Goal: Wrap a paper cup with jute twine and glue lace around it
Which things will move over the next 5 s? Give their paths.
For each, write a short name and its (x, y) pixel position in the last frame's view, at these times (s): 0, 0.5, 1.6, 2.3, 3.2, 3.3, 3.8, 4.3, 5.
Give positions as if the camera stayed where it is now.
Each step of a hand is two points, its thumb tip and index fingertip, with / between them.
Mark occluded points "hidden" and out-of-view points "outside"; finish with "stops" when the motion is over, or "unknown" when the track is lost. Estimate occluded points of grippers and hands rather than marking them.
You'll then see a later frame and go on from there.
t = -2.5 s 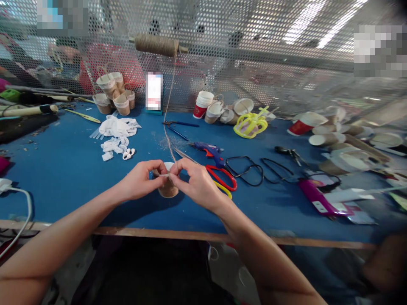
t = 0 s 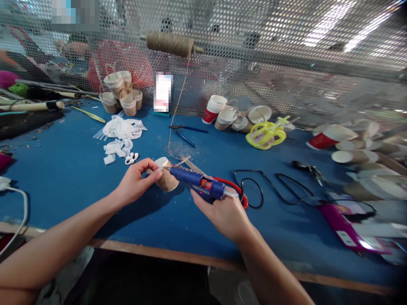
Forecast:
blue hot glue gun: (200, 183) (200, 184) (203, 181) (201, 183) (203, 185) (202, 185) (203, 183) (206, 177) (207, 176)
right hand: (196, 189)/(192, 192) (198, 191)/(192, 192) (197, 188)/(196, 195) (197, 189)/(193, 192) (196, 189)/(196, 197) (195, 191)/(194, 197) (195, 189)/(201, 198) (196, 185)/(204, 194) (196, 185)/(204, 193)

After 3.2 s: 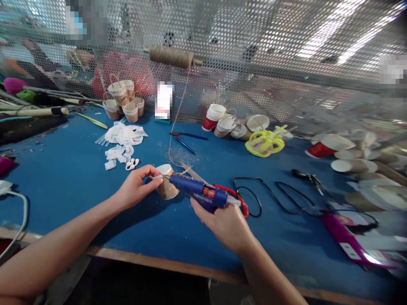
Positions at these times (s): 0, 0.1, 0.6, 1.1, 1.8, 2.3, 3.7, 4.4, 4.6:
twine-wrapped paper cup: (167, 183) (167, 183) (167, 183) (167, 182) (167, 183) (167, 183) (164, 196) (165, 203) (164, 206)
blue hot glue gun: (202, 192) (202, 192) (203, 191) (205, 185) (206, 184) (205, 182) (216, 167) stops
left hand: (161, 178)/(159, 182) (161, 178)/(159, 182) (161, 178)/(159, 182) (160, 178)/(158, 182) (161, 179)/(159, 182) (160, 178)/(158, 182) (160, 186)/(160, 187) (162, 190)/(159, 189) (161, 193)/(157, 191)
right hand: (195, 197)/(196, 204) (195, 198)/(193, 205) (195, 197)/(201, 206) (196, 193)/(203, 202) (195, 192)/(203, 200) (196, 188)/(202, 195) (180, 181)/(185, 187) (181, 182)/(184, 187) (179, 185)/(174, 184)

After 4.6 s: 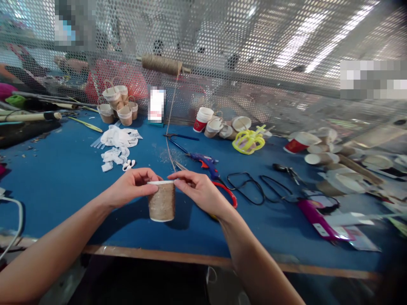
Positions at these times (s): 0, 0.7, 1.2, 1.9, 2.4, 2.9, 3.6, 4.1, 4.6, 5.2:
twine-wrapped paper cup: (162, 201) (160, 204) (155, 199) (148, 203) (131, 166) (104, 141) (173, 194) (170, 195) (172, 195) (168, 194)
jute twine strand: (167, 136) (169, 138) (169, 139) (168, 134) (164, 120) (143, 108) (162, 133) (160, 134) (159, 131) (162, 138)
left hand: (159, 188)/(155, 187) (157, 189)/(154, 187) (162, 194)/(163, 188) (153, 186)/(148, 190) (123, 150)/(119, 155) (88, 132)/(84, 138) (174, 184)/(170, 189) (167, 184)/(163, 188) (168, 183)/(164, 189) (163, 173)/(166, 182)
right hand: (174, 181)/(169, 181) (176, 187)/(171, 189) (171, 190)/(167, 193) (172, 169)/(167, 167) unknown

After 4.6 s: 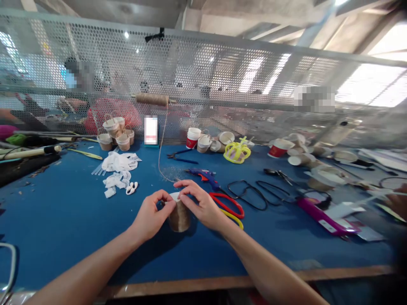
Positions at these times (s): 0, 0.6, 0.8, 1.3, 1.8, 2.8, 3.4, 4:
twine-wrapped paper cup: (179, 213) (176, 212) (175, 212) (175, 212) (175, 213) (172, 213) (174, 203) (174, 206)
blue hot glue gun: (206, 176) (206, 176) (206, 176) (206, 176) (206, 176) (206, 176) (201, 175) (198, 169)
left hand: (174, 201)/(170, 208) (168, 190)/(171, 200) (173, 203)/(171, 203) (173, 207)/(168, 210) (169, 203)/(171, 206) (163, 185)/(162, 194) (166, 200)/(163, 206) (165, 207)/(163, 213)
right hand: (181, 196)/(179, 201) (179, 193)/(179, 197) (180, 195)/(178, 198) (183, 194)/(180, 196) (179, 200)/(175, 199) (177, 202)/(174, 199) (203, 177)/(205, 174) (203, 182)/(201, 180)

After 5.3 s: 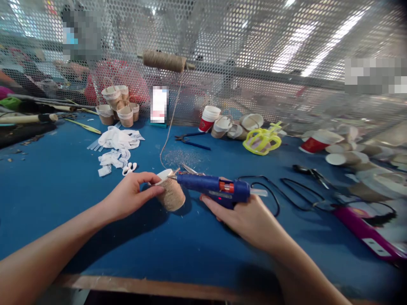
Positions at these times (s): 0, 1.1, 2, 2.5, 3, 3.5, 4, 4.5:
blue hot glue gun: (218, 188) (219, 196) (221, 192) (218, 198) (222, 186) (222, 190) stops
right hand: (202, 196)/(209, 202) (200, 198)/(205, 202) (203, 196)/(203, 197) (201, 201)/(206, 206) (206, 190)/(199, 186) (206, 194)/(210, 203) (207, 193)/(206, 200) (207, 196)/(211, 208)

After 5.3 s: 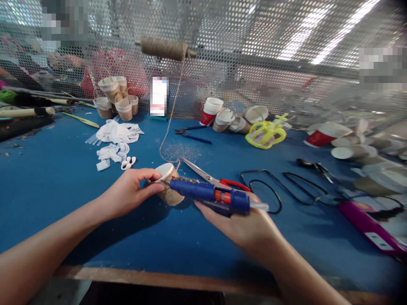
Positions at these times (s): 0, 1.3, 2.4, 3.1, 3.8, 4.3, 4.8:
twine-wrapped paper cup: (170, 186) (170, 185) (171, 199) (164, 213) (167, 212) (167, 218) (168, 218)
blue hot glue gun: (214, 196) (218, 178) (222, 163) stops
jute twine strand: (170, 120) (170, 120) (170, 120) (176, 135) (176, 137) (176, 137) (181, 139)
left hand: (164, 184)/(163, 191) (162, 186)/(159, 190) (162, 192)/(161, 196) (162, 201)/(161, 206) (160, 199)/(158, 204) (162, 204)/(155, 207) (162, 208)/(165, 200)
right hand: (198, 200)/(201, 202) (202, 185)/(207, 190) (201, 160)/(198, 160) (188, 191)/(192, 196) (187, 188)/(193, 196) (184, 193)/(175, 189) (183, 199)/(181, 204)

